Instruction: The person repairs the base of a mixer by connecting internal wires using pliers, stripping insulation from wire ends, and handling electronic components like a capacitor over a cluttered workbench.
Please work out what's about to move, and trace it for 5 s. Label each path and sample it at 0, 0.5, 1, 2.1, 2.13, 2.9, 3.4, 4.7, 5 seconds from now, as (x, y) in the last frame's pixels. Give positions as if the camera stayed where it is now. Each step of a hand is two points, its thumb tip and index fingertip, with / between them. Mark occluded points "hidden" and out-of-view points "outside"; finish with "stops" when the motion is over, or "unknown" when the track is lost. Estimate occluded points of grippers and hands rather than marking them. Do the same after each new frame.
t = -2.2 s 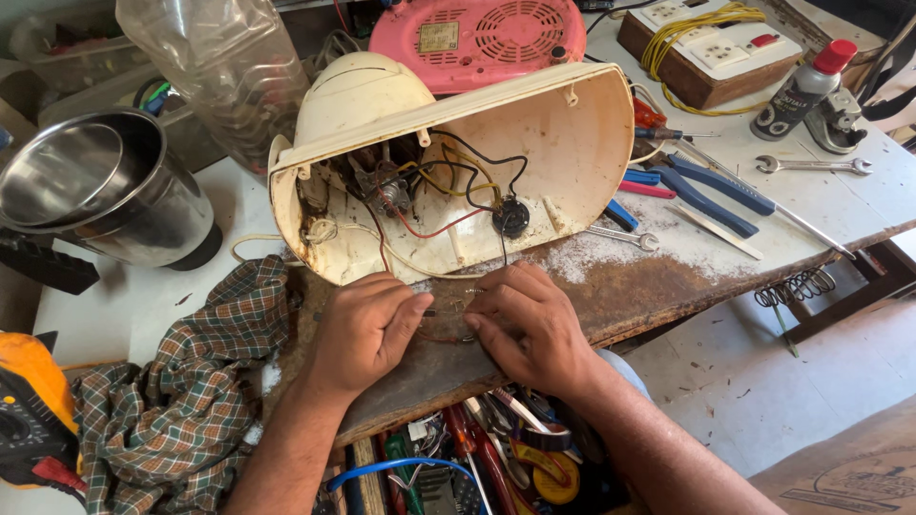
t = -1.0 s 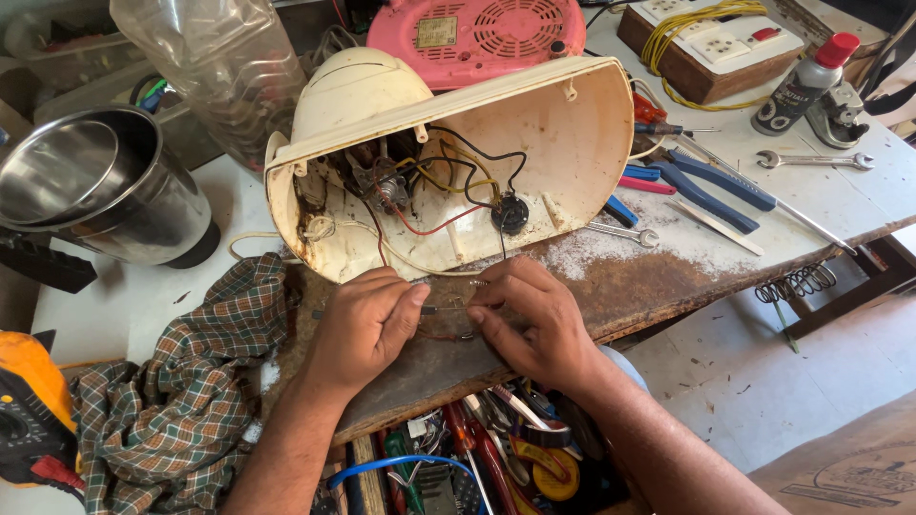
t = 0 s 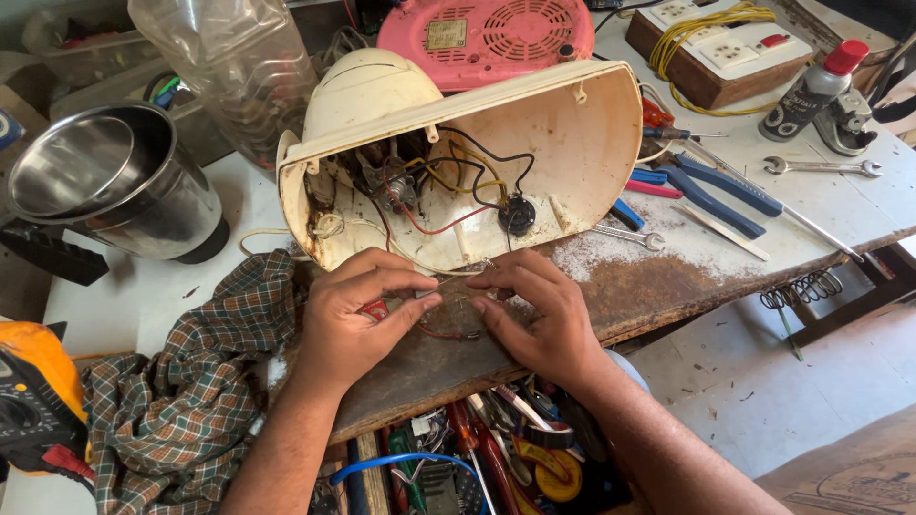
carbon brush with spring and brass cap: (328, 312) (328, 312) (328, 312) (281, 356) (285, 355) (312, 350) (539, 366) (669, 336) (669, 349)
small dark carbon brush block: (425, 292) (425, 295) (457, 322) hidden hidden hidden hidden (538, 310) (538, 310)
thin loose metal spring: (458, 296) (471, 301) (484, 306) hidden hidden hidden hidden (514, 324) (514, 324)
left hand: (436, 305)/(430, 286) (440, 311)/(429, 293) (462, 343)/(459, 326) (315, 333)/(307, 317) (317, 335)/(309, 319) (347, 346)/(338, 334) (543, 383)/(542, 363) (591, 424)/(592, 424) (580, 436)/(585, 422)
right hand: (480, 304)/(476, 281) (486, 296)/(475, 282) (477, 333)/(468, 311) (524, 277)/(518, 256) (523, 279)/(517, 258) (532, 289)/(520, 269) (551, 383)/(548, 345) (683, 351)/(673, 329) (673, 364)/(672, 340)

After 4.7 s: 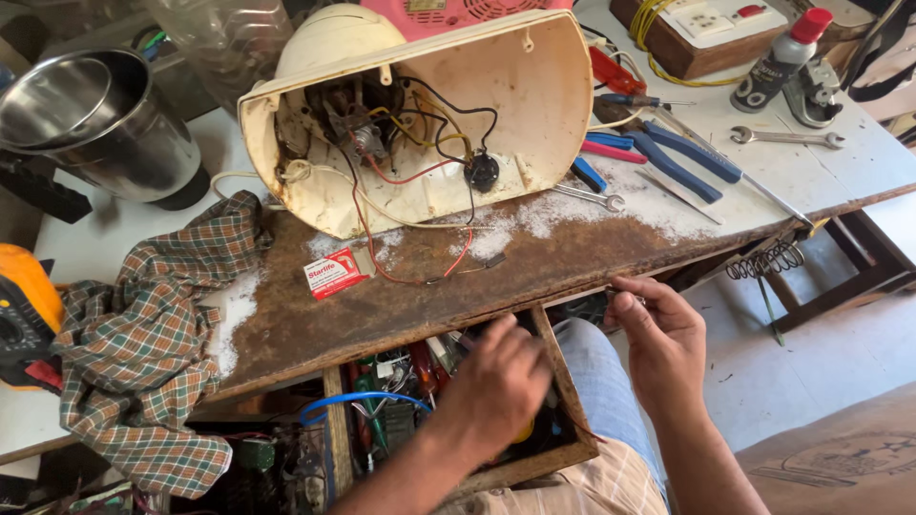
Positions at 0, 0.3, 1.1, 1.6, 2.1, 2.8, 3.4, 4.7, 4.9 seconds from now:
grey sharpening stone: hidden hidden (463, 358) (404, 335) (441, 319) (435, 314) (440, 310) stops
carbon brush with spring and brass cap: (615, 290) (615, 303) (547, 337) (462, 337) (474, 322) (462, 327) (463, 330) (464, 335) (466, 325)
left hand: (534, 366)/(536, 366) (528, 380)/(534, 368) (453, 348)/(465, 327) (404, 346)/(412, 298) (425, 346)/(427, 310) (451, 349)/(421, 298) stops
right hand: (625, 303)/(619, 284) (616, 316)/(618, 295) (548, 341)/(546, 323) (469, 352)/(470, 334) (476, 333)/(481, 318) (470, 336)/(471, 321) (471, 333)/(472, 318) (465, 345)/(468, 334) (475, 333)/(478, 323)

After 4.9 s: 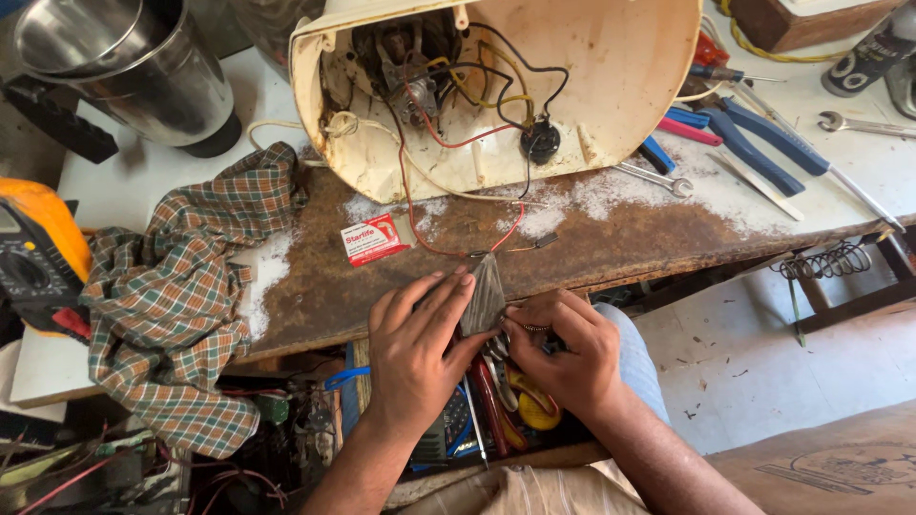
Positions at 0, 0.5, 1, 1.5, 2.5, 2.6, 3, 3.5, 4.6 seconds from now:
grey sharpening stone: (484, 296) (482, 297) (482, 298) (484, 298) (484, 301) (484, 296) (485, 297) (491, 323) (522, 359)
carbon brush with spring and brass cap: (507, 318) (590, 300) (580, 308) (506, 324) (506, 329) (503, 327) (499, 331) (585, 302) (589, 320)
left hand: (489, 336)/(465, 279) (493, 338)/(467, 278) (492, 340)/(465, 281) (494, 336)/(466, 278) (492, 338)/(466, 280) (491, 338)/(467, 280) (491, 339)/(466, 280) (507, 367)/(479, 300) (512, 402)/(519, 346)
right hand: (517, 327)/(522, 318) (608, 309)/(599, 296) (586, 319)/(589, 303) (517, 335)/(522, 318) (517, 336)/(514, 323) (516, 335)/(513, 324) (509, 340)/(505, 323) (603, 311)/(588, 293) (600, 337)/(600, 321)

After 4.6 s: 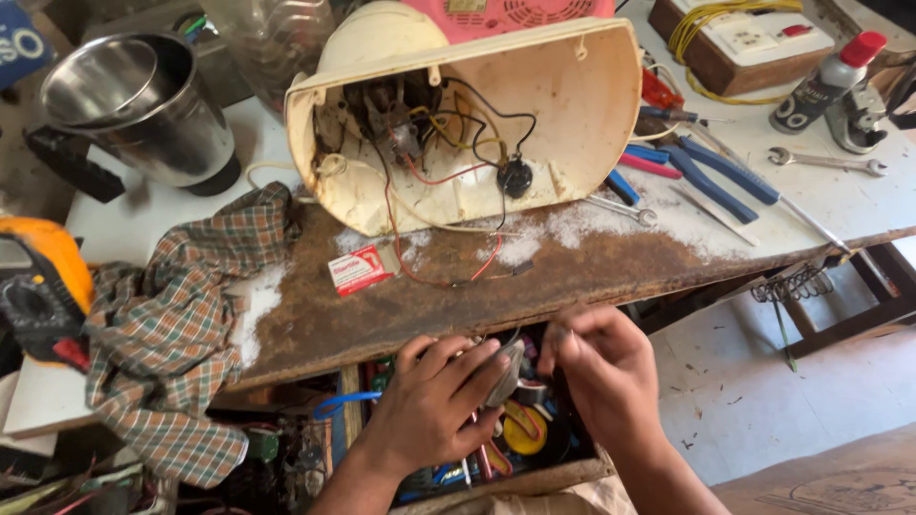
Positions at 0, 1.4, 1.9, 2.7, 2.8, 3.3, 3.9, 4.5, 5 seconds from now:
grey sharpening stone: (504, 372) (503, 378) (505, 375) (460, 337) (456, 332) (470, 326) stops
carbon brush with spring and brass cap: (561, 332) (551, 303) (569, 269) (591, 227) stops
small dark carbon brush block: (522, 267) (522, 267) (522, 267) (550, 278) (552, 279) (504, 316) (488, 344) stops
left hand: (496, 414)/(500, 359) (497, 417)/(504, 359) (499, 420)/(503, 361) (484, 378)/(448, 321) (481, 374)/(441, 318) (486, 366)/(454, 316) stops
right hand: (570, 345)/(570, 332) (564, 307)/(588, 252) (613, 234)/(601, 222) (560, 277)/(551, 257) (563, 283)/(551, 268) (518, 320)/(512, 307) (495, 354)/(516, 338) (495, 356)/(510, 354) (495, 360)/(513, 361)

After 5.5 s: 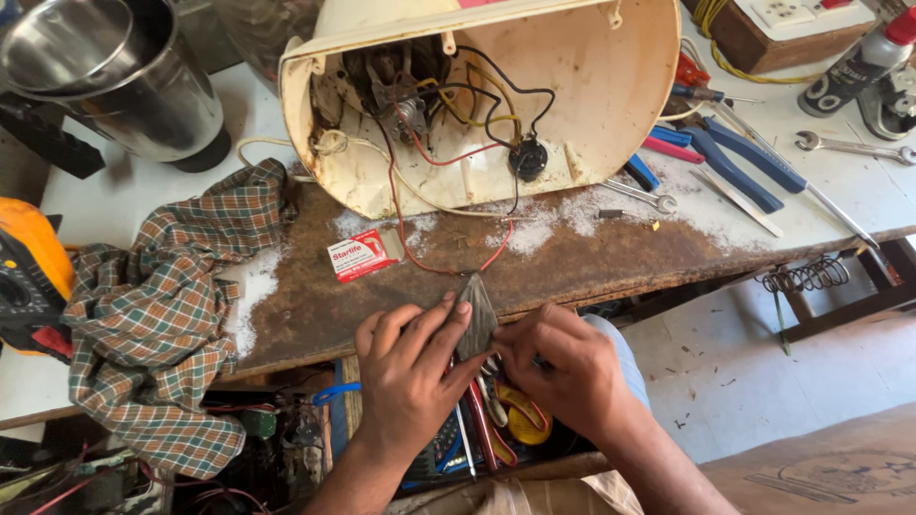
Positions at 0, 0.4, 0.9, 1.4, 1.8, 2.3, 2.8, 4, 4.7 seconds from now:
grey sharpening stone: (475, 318) (476, 318) (473, 318) (466, 306) (459, 308) (464, 308) (462, 309) (464, 313) (460, 319)
small dark carbon brush block: (495, 340) (555, 321) (549, 310) hidden hidden hidden hidden hidden hidden
left hand: (486, 355)/(464, 307) (489, 354)/(460, 308) (487, 355)/(460, 307) (494, 347)/(459, 295) (489, 341)/(446, 285) stops
right hand: (499, 348)/(526, 360) (564, 329)/(595, 315) (568, 323)/(578, 306) (506, 305)/(493, 296) (518, 290)/(472, 287) (505, 294)/(457, 280) (498, 291)/(459, 281) (495, 293)/(456, 282) (500, 305)/(449, 294)

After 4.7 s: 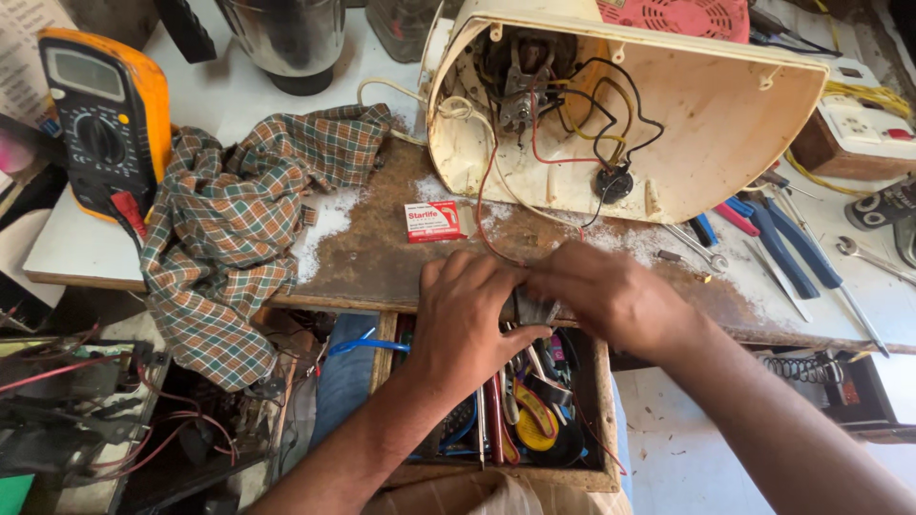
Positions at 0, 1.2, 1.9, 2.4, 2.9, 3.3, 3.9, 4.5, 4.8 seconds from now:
grey sharpening stone: (534, 305) (526, 303) (521, 304) (522, 307) (511, 332) (521, 408) (515, 418) stops
small dark carbon brush block: hidden (714, 322) (708, 336) (695, 345) (698, 321) (643, 323) (645, 254) stops
left hand: (545, 336)/(528, 276) (555, 338)/(527, 263) (562, 353)/(536, 269) (572, 358)/(542, 270) (512, 360)/(514, 319) (531, 438)/(538, 424) (547, 411)/(562, 388) (359, 267)/(354, 257) (365, 246)/(363, 238)
right hand: (569, 305)/(531, 279) (736, 334)/(716, 316) (748, 361)/(714, 338) (741, 362)/(707, 348) (716, 339)/(712, 322) (653, 331)/(664, 323) (670, 295)/(685, 285) (828, 397)/(834, 404) (786, 382)/(875, 403)

